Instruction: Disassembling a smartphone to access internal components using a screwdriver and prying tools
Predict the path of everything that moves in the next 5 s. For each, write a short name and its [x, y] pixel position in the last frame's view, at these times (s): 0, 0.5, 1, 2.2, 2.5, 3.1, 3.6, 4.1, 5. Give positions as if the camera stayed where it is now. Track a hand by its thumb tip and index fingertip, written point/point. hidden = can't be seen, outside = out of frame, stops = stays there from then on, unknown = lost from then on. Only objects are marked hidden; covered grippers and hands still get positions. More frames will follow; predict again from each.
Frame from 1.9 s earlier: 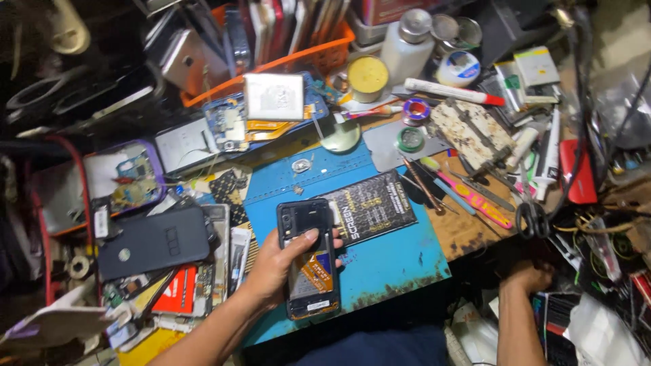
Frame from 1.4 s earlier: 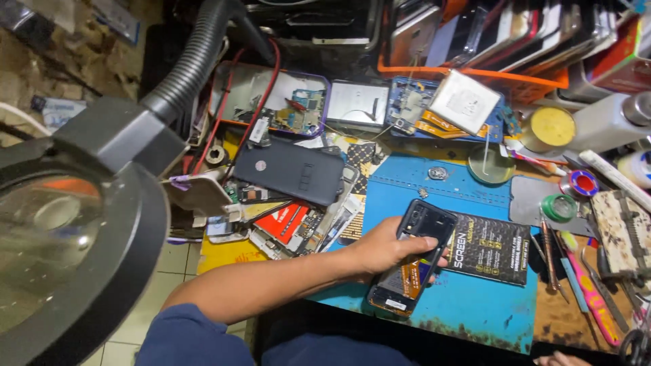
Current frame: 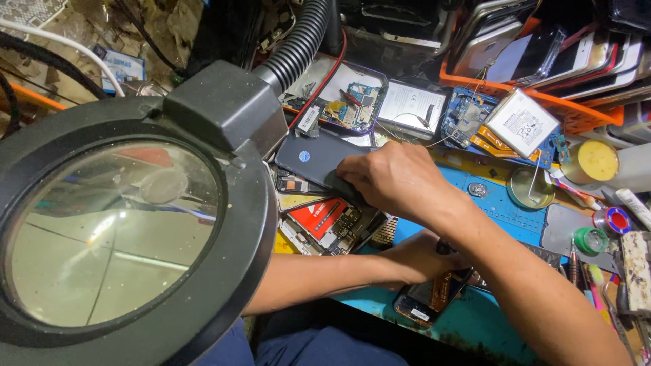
black smartphone with back cover removed: [435, 285] [435, 279] [457, 245] [500, 212] [534, 235] [512, 209] [457, 176] [449, 178] [500, 219]
left hand: [474, 264]/[468, 272] [493, 270]/[477, 262] [462, 193]/[493, 217] [495, 195]/[493, 190] [527, 232]/[525, 221] [486, 179]/[498, 188] [477, 172]/[429, 128] [485, 193]/[426, 128] [524, 234]/[504, 160]
right hand: [351, 178]/[348, 179] [363, 180]/[348, 171] [527, 188]/[526, 173] [521, 223]/[514, 205] [546, 240]/[544, 207] [534, 255]/[546, 238] [489, 247]/[480, 226] [478, 242]/[471, 230] [478, 276]/[474, 285]

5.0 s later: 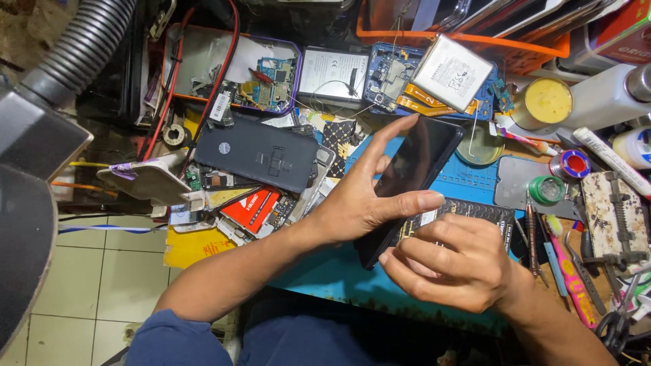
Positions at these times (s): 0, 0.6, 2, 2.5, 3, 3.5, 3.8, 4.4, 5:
black smartphone with back cover removed: [409, 188] [413, 208] [417, 227] [418, 227] [415, 231] [398, 204] [393, 195] [428, 200] [429, 211]
left hand: [430, 201]/[416, 120] [440, 216]/[431, 147] [449, 219]/[442, 169] [445, 223]/[442, 176] [448, 227]/[444, 176] [404, 146]/[436, 208] [385, 149]/[452, 163] [443, 247]/[435, 149] [444, 254]/[440, 163]
right hand: [390, 253]/[387, 263] [391, 269]/[386, 271] [398, 281]/[391, 276] [393, 281]/[387, 276] [443, 255]/[433, 247] [447, 225]/[451, 210] [441, 235]/[440, 221] [480, 232]/[472, 204] [475, 244]/[472, 226]

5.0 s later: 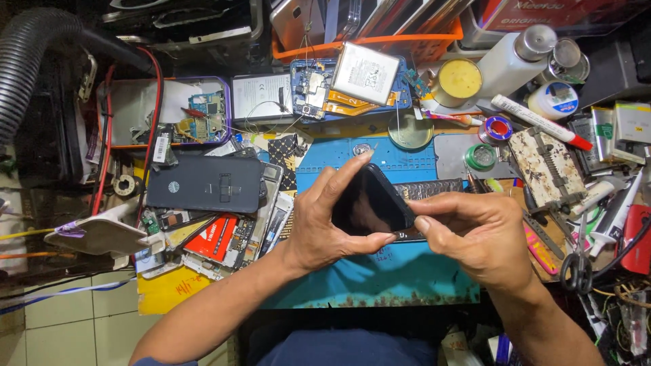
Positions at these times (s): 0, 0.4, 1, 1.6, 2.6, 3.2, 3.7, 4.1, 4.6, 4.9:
black smartphone with back cover removed: [370, 201] [376, 207] [386, 221] [391, 230] [343, 193] [344, 196] stops
left hand: [394, 237]/[363, 156] [397, 237]/[372, 165] [400, 251]/[389, 184] [403, 257]/[396, 186] [342, 175]/[299, 125] [354, 184]/[311, 134] [363, 195]/[316, 144] [365, 199]/[319, 147] stops
right hand: [418, 221]/[412, 205] [421, 226]/[408, 204] [425, 235]/[401, 213] [410, 233]/[401, 206] [403, 235]/[392, 222] [397, 241]/[389, 228] [395, 242]/[388, 228] [394, 242]/[387, 228] [392, 239]/[386, 225] [392, 236]/[387, 226]

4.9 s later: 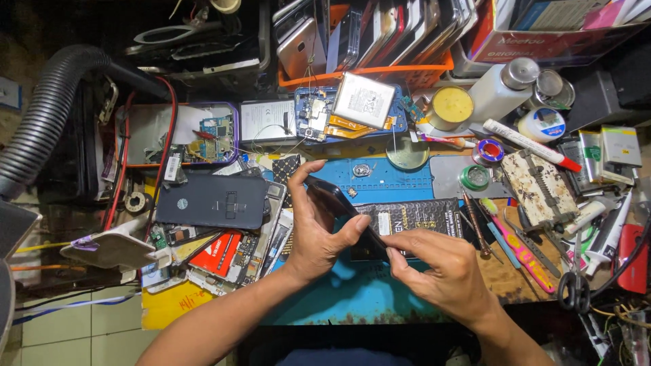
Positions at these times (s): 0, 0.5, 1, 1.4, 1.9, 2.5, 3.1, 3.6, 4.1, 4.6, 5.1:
black smartphone with back cover removed: [344, 216] [339, 212] [345, 216] [342, 216] [332, 203] [336, 202] [337, 205] [337, 204] [344, 215] [329, 243] [329, 241]
left hand: [365, 216]/[323, 166] [366, 226]/[324, 167] [368, 240]/[329, 161] [374, 240]/[332, 163] [358, 223]/[316, 149] [360, 225]/[323, 156] [363, 228]/[326, 163] [366, 227]/[326, 165] [364, 222]/[331, 141] [320, 191]/[371, 196] [320, 189]/[372, 202]
right hand: [389, 250]/[384, 240] [375, 237]/[372, 230] [378, 230]/[372, 219] [371, 230]/[358, 203] [362, 208]/[347, 190] [364, 208]/[355, 189] [363, 208]/[359, 194] [361, 209]/[358, 196] [371, 196]/[364, 180] [376, 186]/[370, 178] [370, 188]/[363, 179]

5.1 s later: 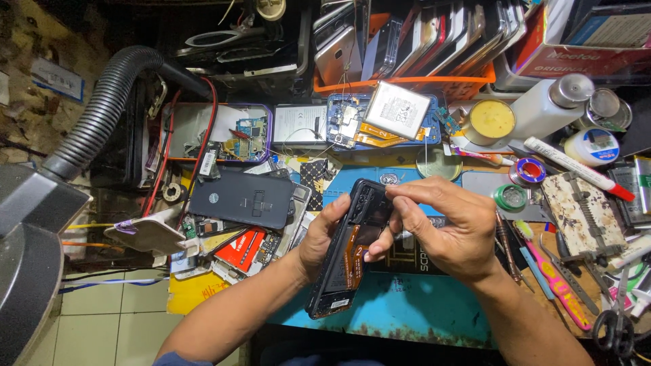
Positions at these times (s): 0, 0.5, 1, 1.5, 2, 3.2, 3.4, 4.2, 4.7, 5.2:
black smartphone with back cover removed: [351, 249] [356, 258] [359, 263] [359, 264] [358, 263] [363, 212] [361, 210] [369, 220] [374, 227] [392, 218]
left hand: [347, 196]/[398, 213] [375, 210]/[400, 222] [382, 221]/[399, 226] [380, 217]/[404, 224] [376, 214]/[407, 242] [391, 239]/[358, 161] [387, 232]/[347, 161] [395, 240]/[355, 181] [398, 241]/[362, 186] [405, 246]/[370, 171]
right hand: [398, 200]/[392, 190] [389, 206]/[391, 186] [392, 214]/[390, 200] [392, 203]/[388, 199] [392, 203]/[386, 198] [399, 224]/[390, 203] [395, 219]/[390, 202] [408, 233]/[399, 222] [409, 242]/[397, 224] [398, 222]/[403, 205]

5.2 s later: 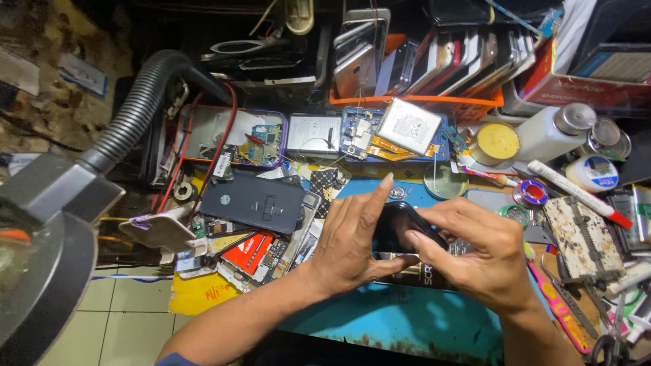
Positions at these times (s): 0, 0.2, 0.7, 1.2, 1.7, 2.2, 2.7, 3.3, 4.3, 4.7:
black smartphone with back cover removed: [405, 230] [414, 230] [421, 262] [426, 270] [426, 271] [426, 272] [426, 274] [424, 269] [429, 251] [407, 249]
left hand: [415, 258]/[386, 183] [403, 248]/[399, 187] [410, 268]/[426, 227] [397, 256]/[431, 237] [399, 256]/[432, 238] [402, 259]/[433, 238] [405, 262]/[434, 242] [402, 257]/[431, 238] [400, 226]/[381, 183] [395, 229]/[384, 196]
right hand: [411, 234]/[417, 218] [434, 242]/[440, 222] [465, 288]/[463, 272] [465, 294]/[462, 282] [466, 297]/[463, 283] [470, 303]/[463, 283] [469, 294]/[466, 287] [457, 296]/[457, 269] [473, 286]/[478, 277] [452, 292]/[445, 282]

